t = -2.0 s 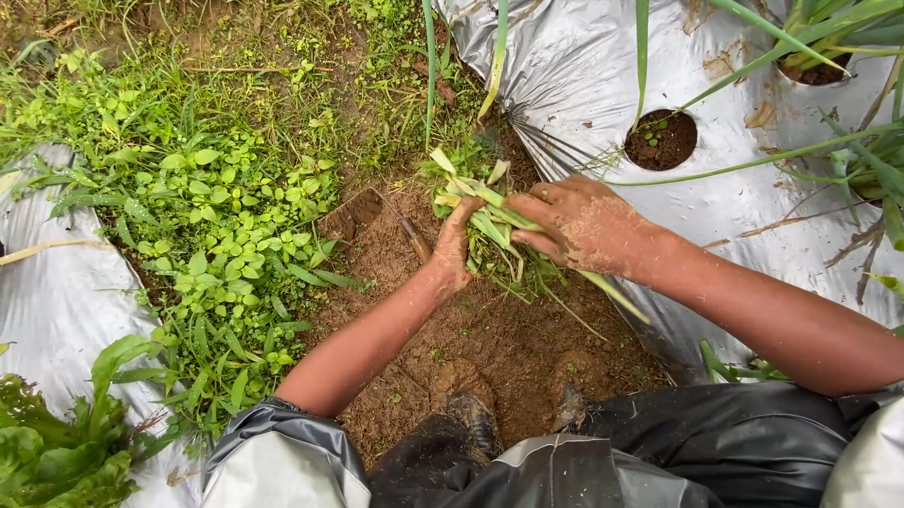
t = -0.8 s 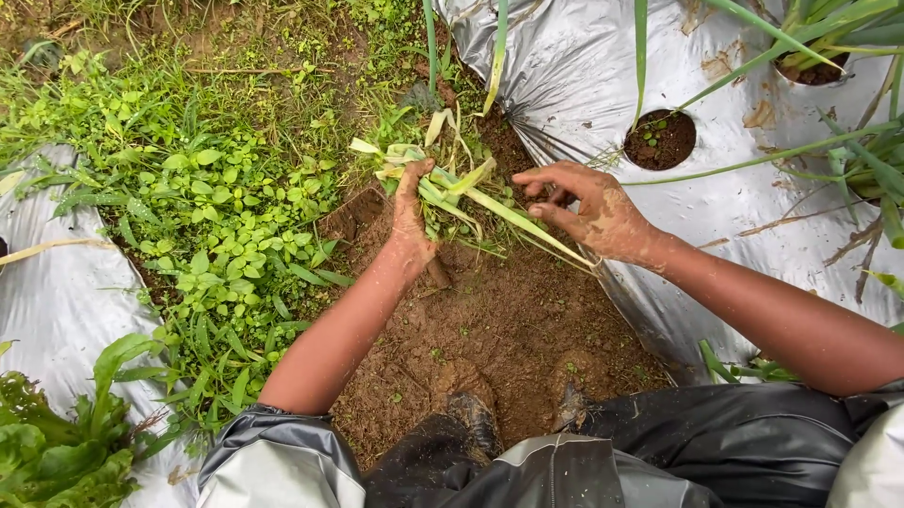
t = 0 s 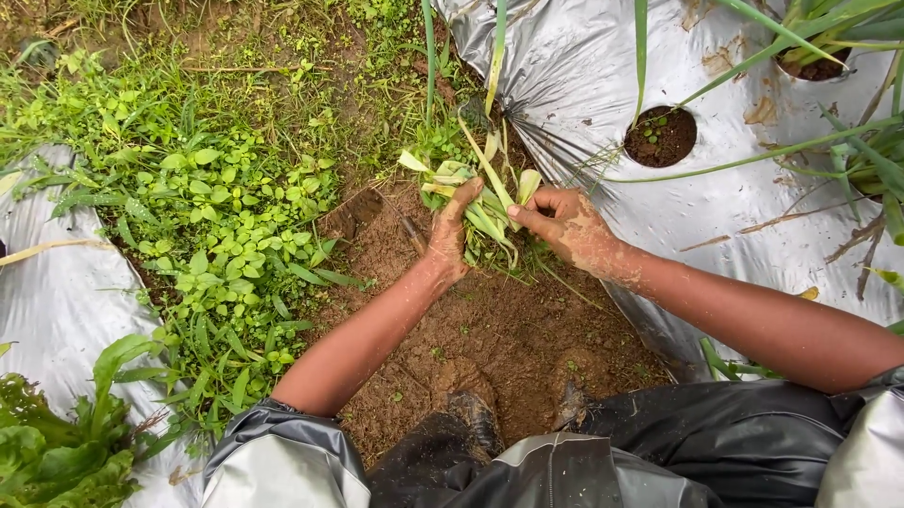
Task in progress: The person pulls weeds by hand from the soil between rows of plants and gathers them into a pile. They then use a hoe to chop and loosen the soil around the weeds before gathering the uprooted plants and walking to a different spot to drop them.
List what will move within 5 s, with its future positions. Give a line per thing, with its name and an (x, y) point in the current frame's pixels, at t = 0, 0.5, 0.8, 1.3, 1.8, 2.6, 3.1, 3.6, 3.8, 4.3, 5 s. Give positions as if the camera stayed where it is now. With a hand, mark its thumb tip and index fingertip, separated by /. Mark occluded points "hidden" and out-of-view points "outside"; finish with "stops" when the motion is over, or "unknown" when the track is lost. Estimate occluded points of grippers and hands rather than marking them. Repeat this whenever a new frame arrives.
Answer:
bunch of weeds and pale green leaves: (477, 202) (489, 205) (486, 206) (452, 173) (446, 176) (479, 218) (483, 221) (354, 185) (319, 175) (330, 126) (464, 220)
left hand: (471, 184)/(473, 190) (512, 213)/(450, 176) (506, 212)/(510, 202) (439, 160)/(448, 165) (427, 158)/(432, 163) (470, 207)/(477, 208) (479, 213)/(489, 213) (359, 189)/(380, 195) (317, 162)/(340, 173) (345, 117)/(297, 105) (462, 206)/(460, 224)
right hand: (518, 223)/(529, 220) (515, 236)/(533, 248) (512, 238)/(526, 239) (558, 195)/(539, 206) (544, 204)/(515, 213) (530, 186)/(530, 187) (536, 192)/(536, 173) (559, 57)/(574, 56) (565, 20)/(578, 29) outside outside

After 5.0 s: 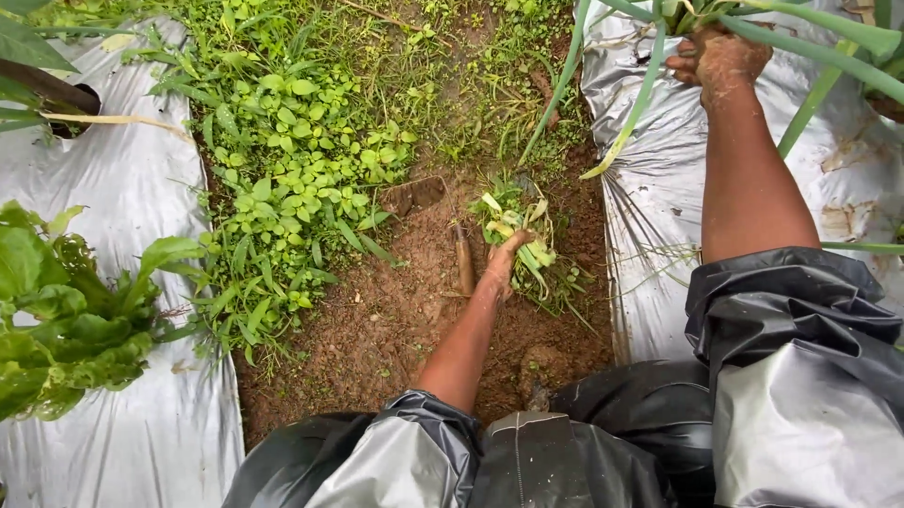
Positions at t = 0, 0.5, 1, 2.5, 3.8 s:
left hand: (527, 229)/(515, 239) (530, 240)/(530, 239) (528, 250)/(527, 244) (526, 243)/(541, 240) (537, 248)/(523, 241)
right hand: (699, 24)/(701, 34) (665, 75)/(668, 73) (528, 230)/(530, 213) (623, 126)/(619, 119) (696, 76)/(688, 76)

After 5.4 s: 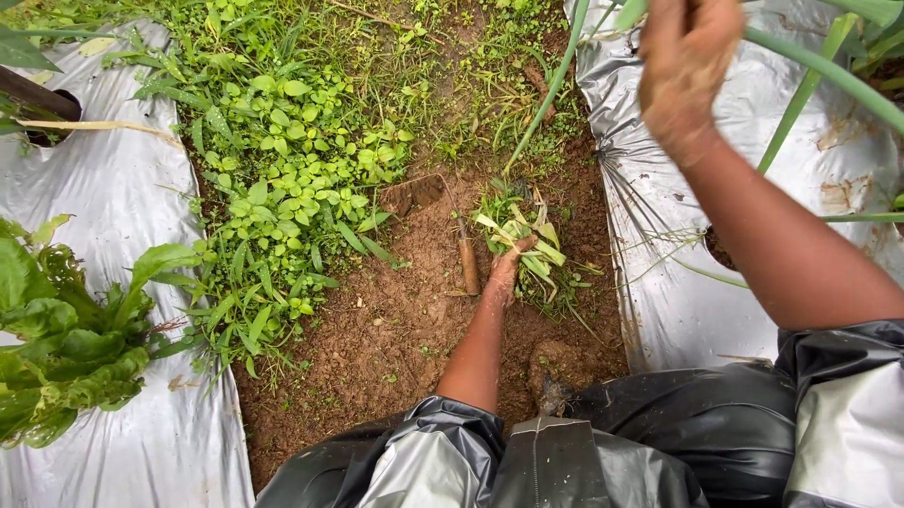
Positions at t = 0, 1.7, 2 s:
right hand: (668, 47)/(680, 29) outside outside/(792, 20)

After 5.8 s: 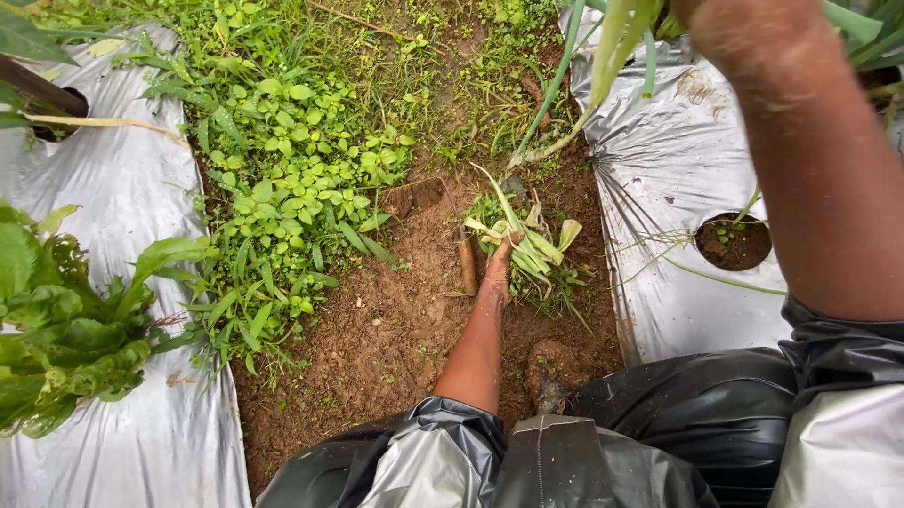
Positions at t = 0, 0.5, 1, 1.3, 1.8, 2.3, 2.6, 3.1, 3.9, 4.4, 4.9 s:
bunch of weeds and pale green leaves: (525, 243) (521, 227) (534, 230) (535, 229) (500, 216) (480, 214) (434, 199) (378, 231) (514, 266) (517, 268) (523, 271)
left hand: (521, 233)/(512, 236) (503, 214)/(509, 199) (517, 210)/(528, 195) (529, 208)/(527, 199) (494, 207)/(491, 202) (473, 205)/(480, 191) (420, 181)/(433, 174) (387, 223)/(334, 237) (517, 258)/(485, 264) (517, 258)/(463, 248) (522, 263)/(483, 269)

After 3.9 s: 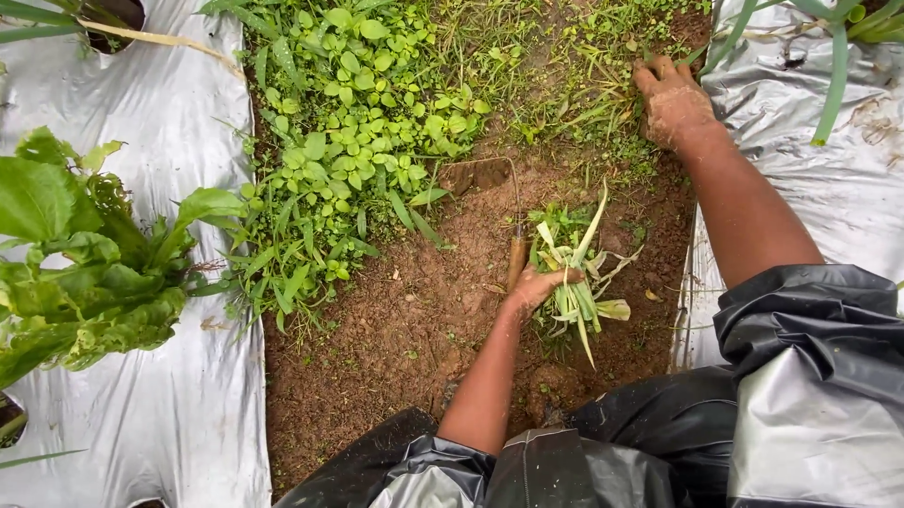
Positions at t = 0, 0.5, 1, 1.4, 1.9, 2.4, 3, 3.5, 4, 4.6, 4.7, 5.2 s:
left hand: (577, 268)/(538, 256) (578, 271)/(518, 236) (584, 280)/(535, 264) (579, 285)/(532, 267) (583, 284)/(536, 266) (579, 279)/(533, 265) (569, 280)/(551, 264) (577, 275)/(542, 256) (577, 275)/(539, 255) (576, 278)/(539, 263) stops
right hand: (657, 132)/(634, 75) (648, 109)/(651, 90) (657, 221)/(657, 202) (646, 246)/(638, 232) (623, 268)/(610, 239) (640, 179)/(643, 159) (643, 156)/(642, 158) (640, 137)/(645, 135) (642, 172)/(635, 146) (642, 215)/(644, 209) (648, 232)/(650, 222) (640, 181)/(640, 149)

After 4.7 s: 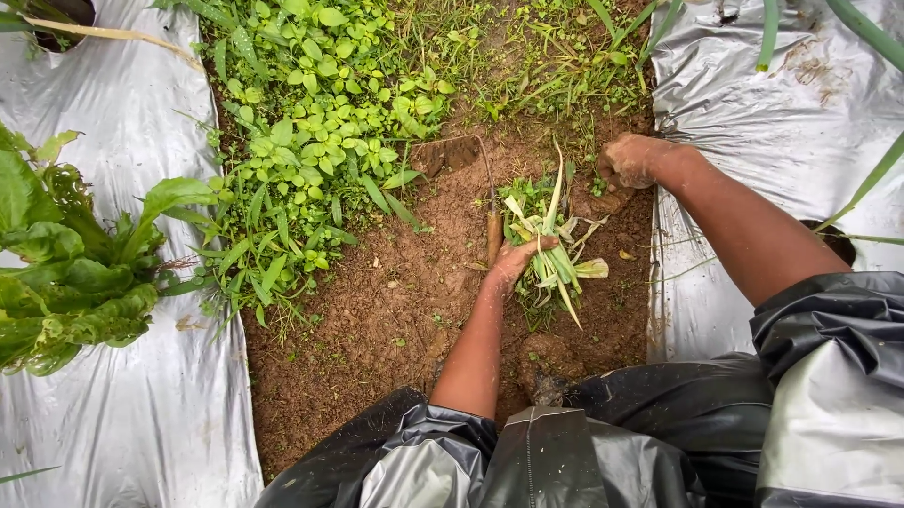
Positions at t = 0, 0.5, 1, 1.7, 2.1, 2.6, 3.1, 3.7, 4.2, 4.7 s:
left hand: (551, 241)/(511, 238) (552, 244)/(516, 239) (552, 241)/(507, 238) (549, 239)/(505, 238) (553, 242)/(507, 239) (554, 242)/(511, 237) (532, 241)/(513, 236) (542, 236)/(524, 241) (512, 225)/(538, 227) (550, 235)/(556, 233)
right hand: (613, 196)/(614, 187) (600, 145)/(597, 116) (594, 148)/(584, 138) (599, 171)/(594, 156) (592, 161)/(563, 148) (611, 172)/(601, 159) (579, 244)/(568, 227) (563, 221)/(544, 214) (564, 204)/(560, 197) (581, 124)/(597, 113)

